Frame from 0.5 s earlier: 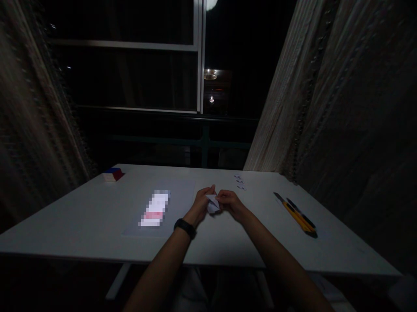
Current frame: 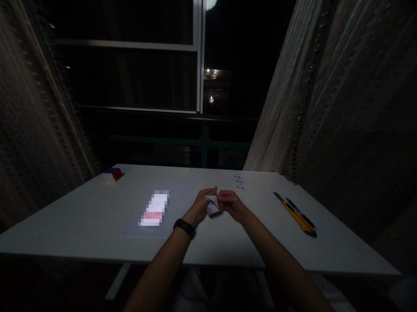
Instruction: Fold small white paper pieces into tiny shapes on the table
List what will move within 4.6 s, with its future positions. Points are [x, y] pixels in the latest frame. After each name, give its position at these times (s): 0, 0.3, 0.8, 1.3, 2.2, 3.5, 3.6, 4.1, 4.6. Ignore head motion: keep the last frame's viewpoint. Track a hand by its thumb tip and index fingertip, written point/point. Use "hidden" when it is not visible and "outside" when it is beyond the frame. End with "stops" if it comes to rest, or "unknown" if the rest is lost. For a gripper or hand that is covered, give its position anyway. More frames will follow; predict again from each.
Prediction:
folded white paper: [212, 205] [212, 204] [213, 203] [213, 205] [213, 206] [216, 202] [216, 202] [217, 195] [216, 198]
right hand: [218, 199]/[219, 201] [217, 199]/[220, 201] [215, 201]/[219, 200] [215, 198]/[218, 199] [216, 199]/[219, 204] [220, 194]/[220, 193] [220, 191]/[219, 194] [218, 192]/[218, 192] [217, 195]/[218, 192]

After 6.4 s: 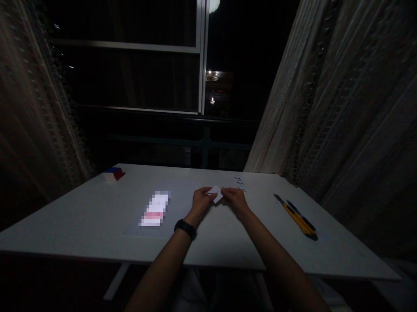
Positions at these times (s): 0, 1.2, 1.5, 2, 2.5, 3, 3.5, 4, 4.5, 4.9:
folded white paper: [216, 194] [214, 196] [216, 201] [218, 203] [217, 200] [218, 199] [219, 200] [221, 200] stops
left hand: [218, 195]/[214, 190] [218, 195]/[214, 193] [221, 202]/[213, 194] [224, 205]/[218, 198] [220, 194]/[217, 196] [220, 194]/[217, 196] [218, 194]/[218, 197] [217, 194]/[218, 196] [222, 200]/[219, 196] [223, 201]/[221, 203]
right hand: [221, 190]/[220, 193] [219, 196]/[219, 193] [218, 195]/[218, 197] [219, 195]/[221, 198] [218, 198]/[220, 196] [218, 198]/[221, 200] [218, 195]/[224, 200] [218, 194]/[222, 198] stops

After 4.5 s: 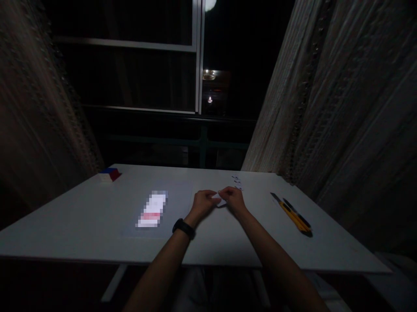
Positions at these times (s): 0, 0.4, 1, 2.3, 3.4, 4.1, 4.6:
left hand: [220, 199]/[217, 195] [221, 200]/[219, 202] [218, 192]/[217, 197] [213, 189]/[212, 187] [214, 189]/[215, 195] [213, 191]/[213, 190] [217, 196]/[216, 193]
right hand: [218, 192]/[221, 195] [218, 194]/[221, 196] [220, 191]/[220, 194] [218, 196]/[218, 189] [217, 195]/[216, 191] [216, 198]/[215, 193] [218, 202]/[217, 198]

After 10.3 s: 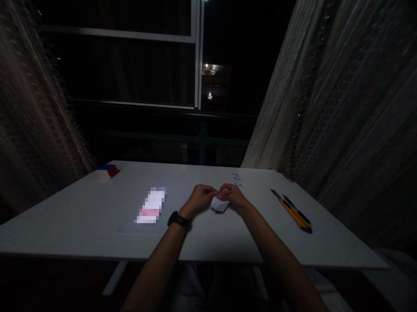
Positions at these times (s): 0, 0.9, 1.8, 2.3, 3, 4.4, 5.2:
folded white paper: [220, 204] [219, 204] [219, 203] [218, 204] [217, 203] [218, 191] [216, 193]
left hand: [218, 193]/[219, 195] [217, 193]/[218, 196] [219, 195]/[219, 193] [217, 192]/[218, 193] [218, 193]/[219, 194] [220, 190]/[217, 193] [219, 191]/[213, 188]
right hand: [217, 199]/[220, 193] [215, 201]/[219, 193] [218, 200]/[221, 191] [216, 200]/[219, 191] [215, 203]/[217, 191] [220, 186]/[222, 190] [221, 184]/[222, 193]

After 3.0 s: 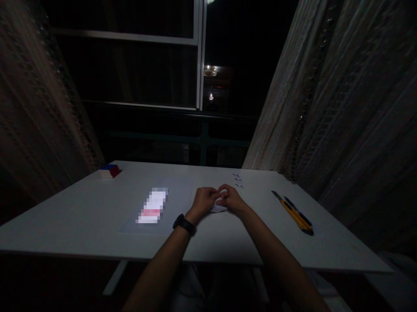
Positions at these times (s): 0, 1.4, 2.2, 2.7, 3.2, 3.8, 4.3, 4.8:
folded white paper: [219, 204] [219, 192] [217, 194] [217, 196] [216, 196] [216, 193] [218, 194] [220, 192]
left hand: [220, 194]/[221, 195] [222, 191]/[219, 194] [221, 192]/[215, 189] [224, 196]/[219, 189] [221, 195]/[218, 186] [219, 187]/[214, 181] [219, 189]/[218, 187] [219, 188]/[219, 186]
right hand: [217, 204]/[219, 193] [222, 187]/[224, 192] [222, 186]/[224, 194] [220, 189]/[223, 197] [217, 190]/[223, 199] [218, 187]/[222, 197] [216, 192]/[222, 195] [215, 194]/[220, 195]

